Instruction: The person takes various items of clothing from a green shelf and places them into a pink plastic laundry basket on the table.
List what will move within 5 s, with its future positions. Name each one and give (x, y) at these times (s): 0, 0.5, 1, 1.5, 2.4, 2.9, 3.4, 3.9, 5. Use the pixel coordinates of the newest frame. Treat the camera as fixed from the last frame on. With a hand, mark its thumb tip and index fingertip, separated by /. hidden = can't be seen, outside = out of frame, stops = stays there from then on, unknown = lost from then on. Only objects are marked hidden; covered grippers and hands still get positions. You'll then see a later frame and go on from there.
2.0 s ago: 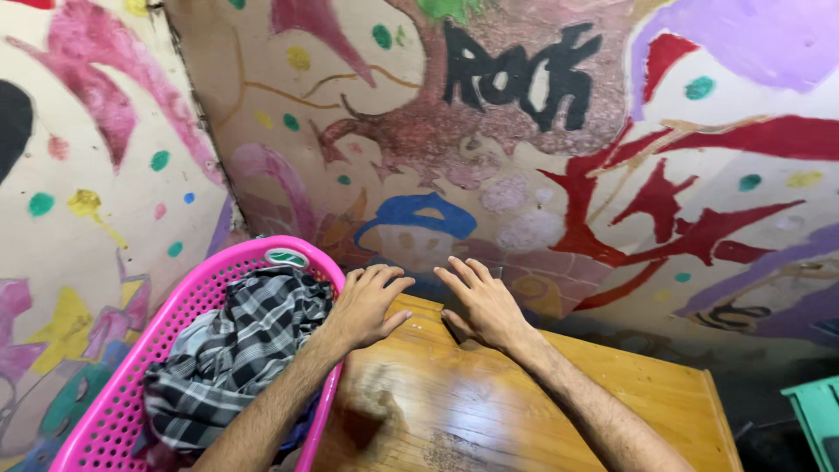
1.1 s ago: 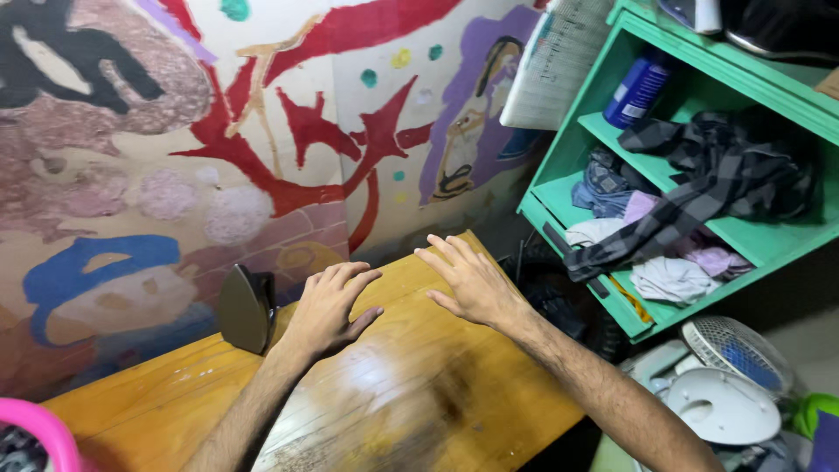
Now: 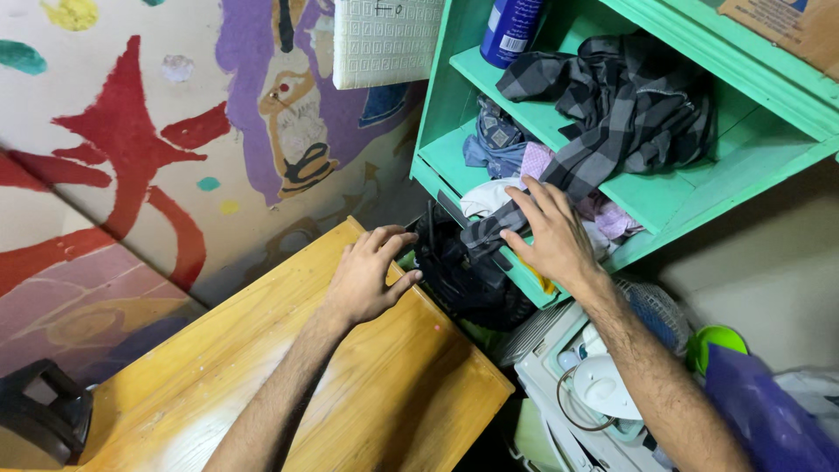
grey and black checked shirt: (627, 111) (635, 97) (625, 103) (616, 109) (576, 99) (481, 181) (401, 255) (286, 326) hidden
left hand: (417, 277)/(412, 239) (489, 209)/(484, 178) (514, 184)/(506, 160) (516, 181)/(509, 157) (545, 214)/(501, 104) (495, 229)/(433, 136) (403, 242)/(343, 192) (257, 256)/(206, 242) unknown
right hand: (506, 236)/(510, 189) (567, 162)/(584, 120) (581, 130)/(613, 79) (590, 125)/(606, 95) (551, 129)/(560, 93) (468, 172)/(466, 143) (413, 236)/(407, 152) (306, 304)/(303, 236) outside

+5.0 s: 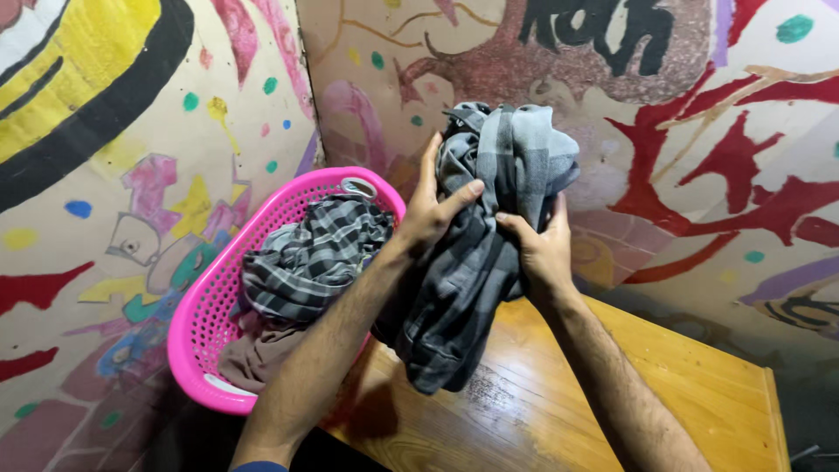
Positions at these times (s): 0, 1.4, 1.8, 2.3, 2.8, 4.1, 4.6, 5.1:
grey and black checked shirt: (478, 229) (322, 280) (321, 285) (322, 287) (317, 286) (327, 281) (319, 280) (318, 285)
left hand: (477, 187)/(443, 134) (341, 259)/(332, 217) (332, 232)/(324, 213) (321, 223)/(320, 218) (328, 223)/(333, 201) (350, 222)/(334, 197) (342, 221)/(329, 202) (342, 223)/(328, 203)
right hand: (501, 216)/(532, 177) (366, 275)/(355, 224) (384, 279)/(361, 223) (384, 262)/(363, 229) (381, 264)/(363, 232) (372, 255)/(368, 229) (342, 275)/(362, 225) (355, 277)/(366, 229)

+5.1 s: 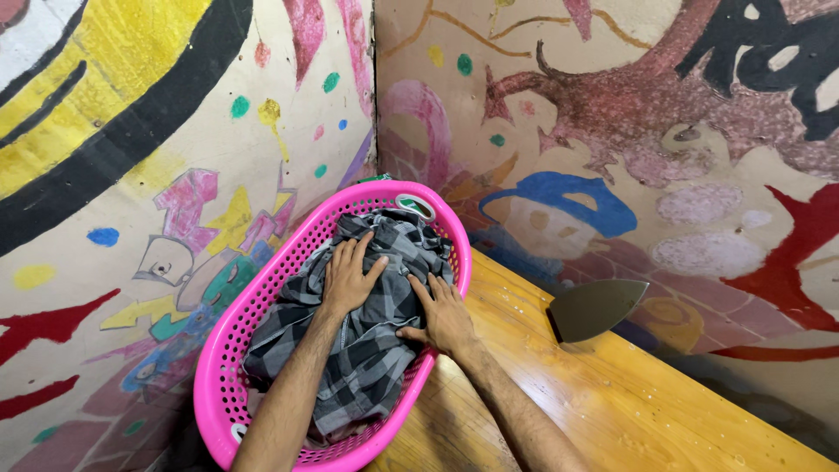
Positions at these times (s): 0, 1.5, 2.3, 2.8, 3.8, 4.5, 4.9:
left hand: (384, 262)/(368, 234) (756, 469)/(769, 449) outside outside outside outside outside
right hand: (398, 335)/(413, 274) outside outside outside outside outside outside

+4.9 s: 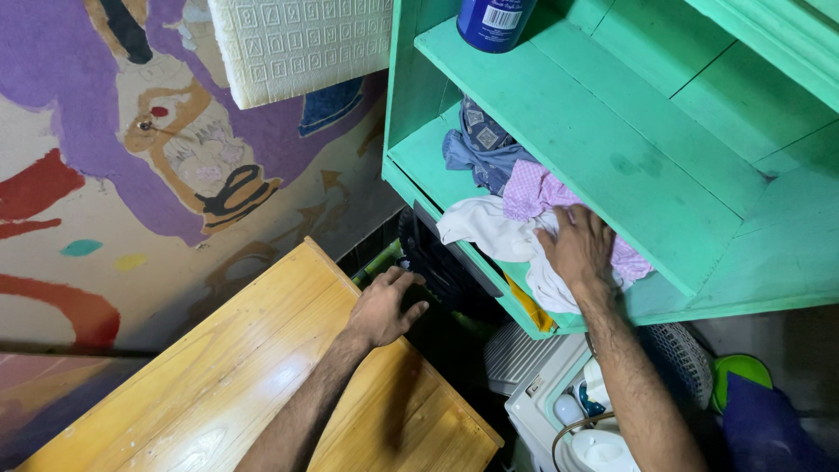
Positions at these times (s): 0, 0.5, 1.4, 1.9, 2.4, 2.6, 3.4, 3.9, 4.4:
light blue denim shirt: (480, 160) (480, 160) (480, 160) (461, 163) (452, 164) (454, 168) (445, 164) (451, 183) (438, 200)
pink checked garment: (570, 212) (563, 204) (583, 218) (587, 209) (595, 221) stops
left hand: (424, 307)/(418, 281) (416, 306)/(413, 280) (480, 258)/(475, 211) (458, 195)/(461, 172) (428, 178)/(429, 189) (439, 179)/(428, 171) (398, 167)/(412, 181) (413, 187)/(416, 196) (402, 170)/(404, 175)
right hand: (539, 235)/(556, 206) (576, 220)/(595, 192) (502, 183)/(510, 168) (502, 214)/(490, 190) (492, 218)/(499, 152) (497, 223)/(496, 158) (491, 228)/(502, 185) (520, 210)/(539, 179) (498, 208)/(473, 183)

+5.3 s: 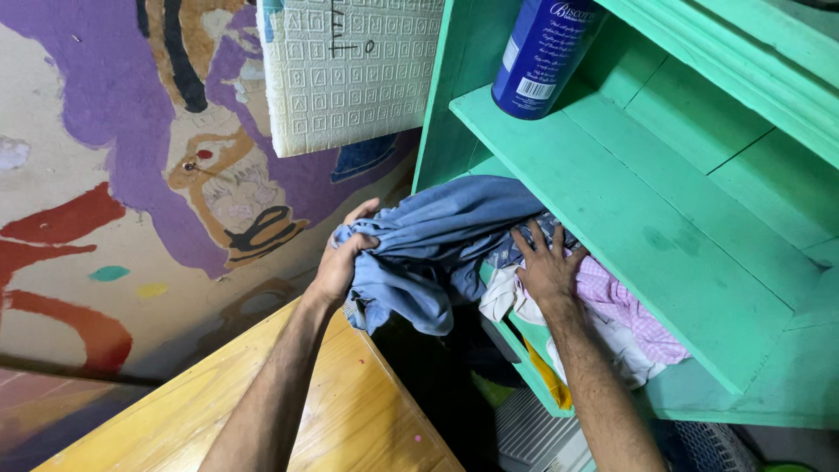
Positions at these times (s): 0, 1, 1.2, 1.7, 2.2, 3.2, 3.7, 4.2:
light blue denim shirt: (419, 249) (437, 265) (439, 264) (410, 239) (361, 240) (336, 285) (244, 360) outside
left hand: (369, 240)/(379, 210) (471, 278)/(456, 241) (456, 260)/(445, 256) (354, 198)/(355, 205) (305, 225)/(309, 215) (300, 281)/(299, 270) (195, 355)/(200, 332) outside
right hand: (517, 272)/(516, 231) (522, 264)/(520, 248) (522, 268)/(517, 242) (521, 269)/(517, 232) (522, 254)/(521, 220) (373, 234)/(392, 203) (283, 295)/(292, 262) (134, 431)/(128, 393)

